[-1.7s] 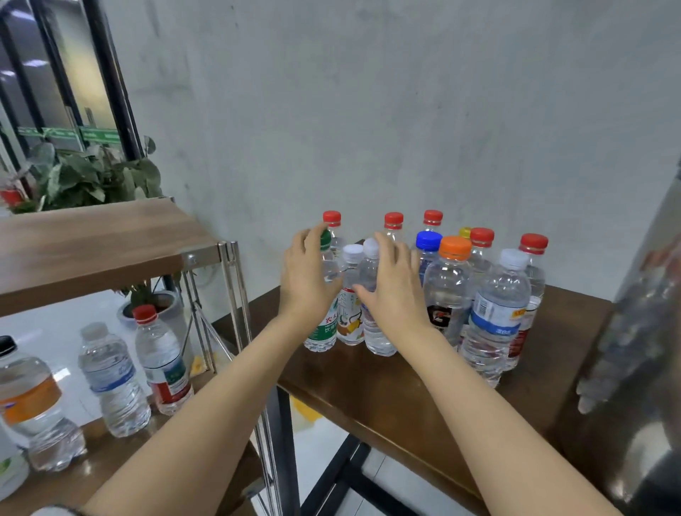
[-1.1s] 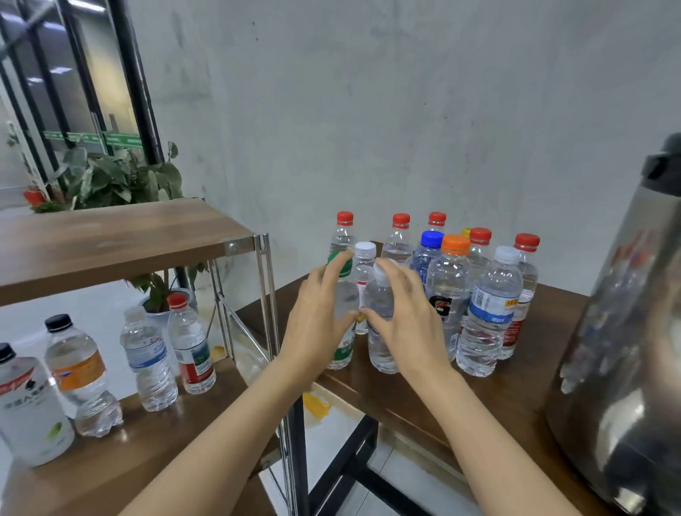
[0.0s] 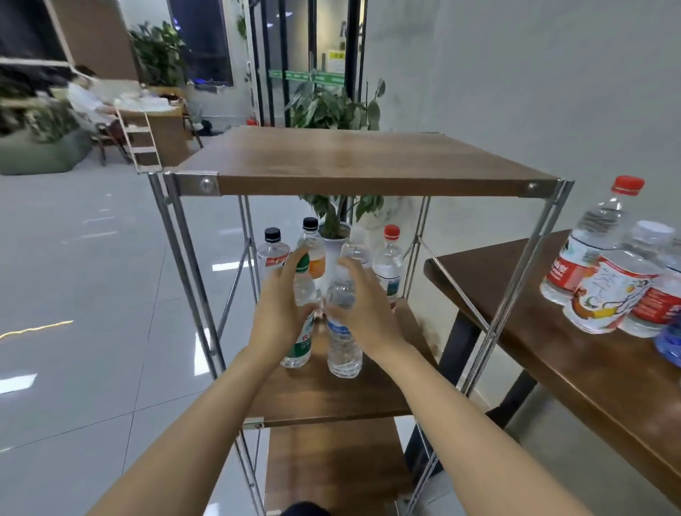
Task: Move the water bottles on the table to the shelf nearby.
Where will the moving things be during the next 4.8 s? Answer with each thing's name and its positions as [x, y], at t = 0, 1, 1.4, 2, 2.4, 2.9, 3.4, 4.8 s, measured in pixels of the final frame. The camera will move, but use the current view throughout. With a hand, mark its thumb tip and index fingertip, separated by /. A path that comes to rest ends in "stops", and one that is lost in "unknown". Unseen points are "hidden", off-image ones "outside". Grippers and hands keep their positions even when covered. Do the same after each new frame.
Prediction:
green-capped water bottle with green label: [300, 311] [280, 294] [278, 294] [272, 296] stops
clear-capped water bottle with blue label: [344, 321] [310, 297] stops
orange-capped Gatorade bottle: outside outside outside outside outside outside outside [362, 320]
white-capped water bottle with blue and yellow label: outside outside outside outside outside outside outside [414, 332]
left hand: [323, 304]/[306, 250] [287, 284]/[270, 237] [290, 289]/[272, 239] [429, 320]/[431, 304] [680, 298]/[678, 278] outside outside [384, 316]/[371, 255]
right hand: [321, 301]/[335, 257] [294, 282]/[309, 243] [305, 291]/[307, 242] [477, 335]/[465, 304] outside outside outside [400, 319]/[421, 260]

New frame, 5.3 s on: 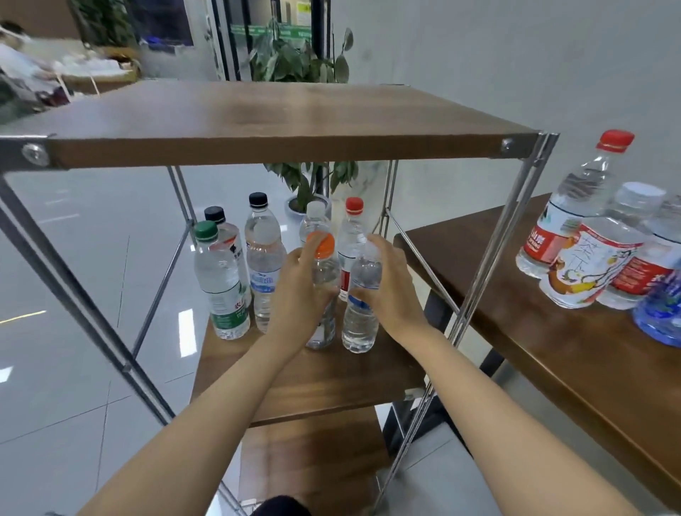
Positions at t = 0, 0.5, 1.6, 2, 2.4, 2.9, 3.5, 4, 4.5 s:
orange-capped Gatorade bottle: [322, 293] [324, 275] stops
white-capped water bottle with blue and yellow label: [364, 298] [358, 279] [359, 273] stops
white-capped tea bottle with illustrated label: [596, 250] [596, 250] [596, 250] [596, 250] [596, 250] [595, 255] [612, 262] [576, 288] [376, 324]
blue drink bottle with blue cap: [663, 303] [663, 303] [663, 303] [663, 303] [663, 303] outside outside outside [477, 341]
left hand: [334, 290]/[322, 235] [333, 272]/[321, 218] [344, 291]/[349, 273] [540, 308]/[551, 280] outside [647, 235]/[650, 178] [648, 273]/outside [620, 307]/[654, 215] [399, 342]/[407, 253]
right hand: [352, 290]/[367, 236] [348, 262]/[359, 222] [376, 322]/[364, 284] [605, 340]/[591, 302] outside outside outside [677, 322]/outside [450, 342]/[494, 243]

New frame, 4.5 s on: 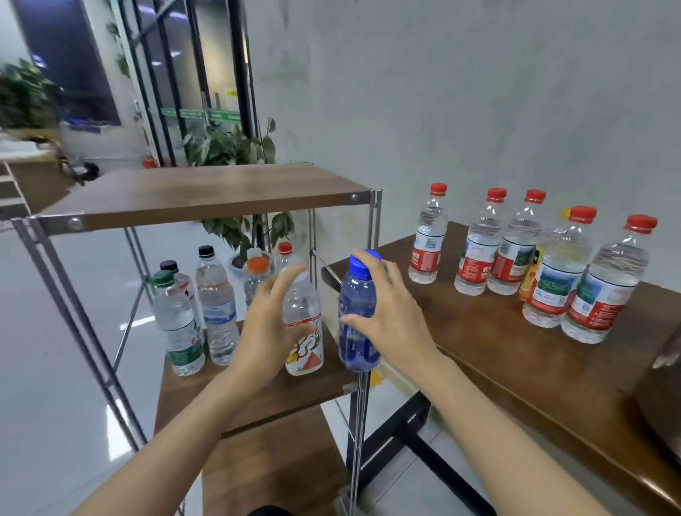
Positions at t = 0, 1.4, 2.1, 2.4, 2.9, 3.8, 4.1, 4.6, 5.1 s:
white-capped tea bottle with illustrated label: [302, 322] [190, 363] [173, 361] stops
blue drink bottle with blue cap: [360, 313] [233, 348] [221, 346] stops
red-capped water bottle with red label: [429, 235] [429, 235] [429, 235] [429, 235] [429, 235] [430, 232] [432, 246] [367, 299] [276, 330]
red-capped water bottle with red label: [481, 244] [481, 244] [481, 244] [481, 244] [481, 244] [484, 237] [482, 255] [446, 306] [326, 333]
left hand: [315, 326]/[307, 263] [176, 380]/[183, 313] [194, 370]/[181, 312] [271, 337]/[265, 311] [450, 281]/[441, 252] [448, 244]/[419, 207] [449, 260]/[422, 216] [391, 315]/[351, 259] [300, 335]/[260, 295]
right hand: [343, 316]/[354, 250] [222, 357]/[213, 299] [218, 353]/[211, 297] [294, 339]/[290, 299] [457, 272]/[492, 236] [461, 241]/[510, 209] [458, 256]/[511, 219] [416, 311]/[474, 258] [300, 345]/[336, 287]

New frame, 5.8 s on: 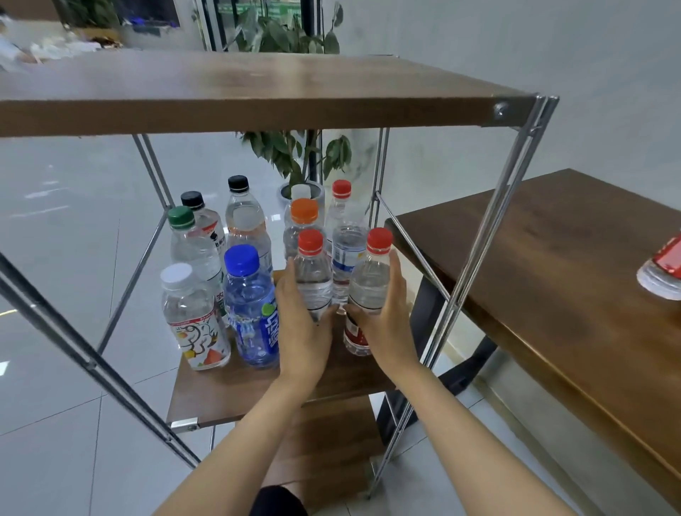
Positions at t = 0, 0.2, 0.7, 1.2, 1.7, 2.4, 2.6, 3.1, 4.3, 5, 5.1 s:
red-capped water bottle with red label: outside outside outside outside outside outside outside outside [237, 342] [193, 351] [191, 350]
red-capped water bottle with red label: outside outside outside outside outside outside outside outside [296, 349] [246, 352] [245, 350]
left hand: [337, 301]/[295, 254] [335, 301]/[293, 256] [337, 319]/[296, 270] [419, 355]/[425, 322] outside outside outside outside [269, 343]/[197, 254] [220, 351]/[143, 278] [215, 349]/[140, 274]
right hand: [340, 298]/[388, 247] [340, 295]/[385, 244] [354, 309]/[387, 252] [471, 351]/[468, 319] outside outside outside outside [258, 345]/[301, 254] [211, 357]/[243, 272] [209, 354]/[241, 269]

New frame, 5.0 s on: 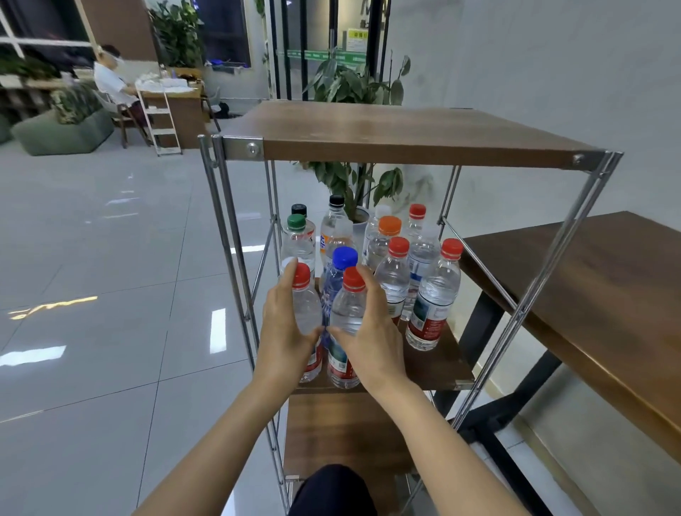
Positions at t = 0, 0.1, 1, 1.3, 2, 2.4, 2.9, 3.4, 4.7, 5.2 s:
red-capped water bottle with red label: [304, 323] [302, 323] [302, 312] [302, 312] [297, 317] [290, 318] stops
left hand: [326, 326]/[295, 259] [322, 324]/[289, 256] [322, 313]/[293, 253] [322, 311]/[294, 251] [318, 320]/[281, 257] [332, 332]/[307, 265] [513, 345]/[532, 310] outside outside outside
right hand: [324, 326]/[358, 264] [322, 324]/[356, 261] [323, 313]/[354, 252] [324, 311]/[354, 251] [322, 317]/[353, 255] [345, 321]/[365, 259] [555, 336]/[551, 306] outside outside outside

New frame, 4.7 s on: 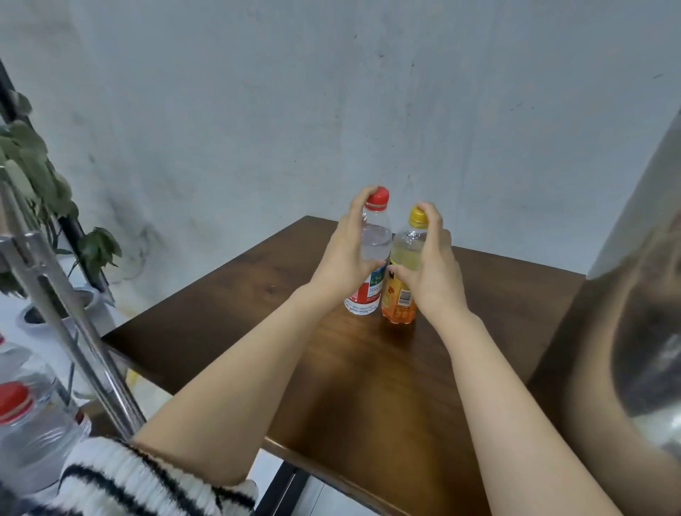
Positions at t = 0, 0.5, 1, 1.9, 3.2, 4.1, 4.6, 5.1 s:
red-capped water bottle with red label: [369, 252] [333, 318] outside outside outside outside outside outside
yellow-capped bottle with orange-yellow label: [405, 267] [382, 326] [268, 499] outside [69, 511] [80, 496] outside outside
left hand: [385, 261]/[378, 191] [362, 321]/[330, 238] outside/[95, 457] outside outside outside outside outside
right hand: [391, 265]/[419, 203] [359, 330]/[392, 247] outside/[238, 384] outside outside/[86, 488] outside/[102, 493] outside/[64, 469] outside

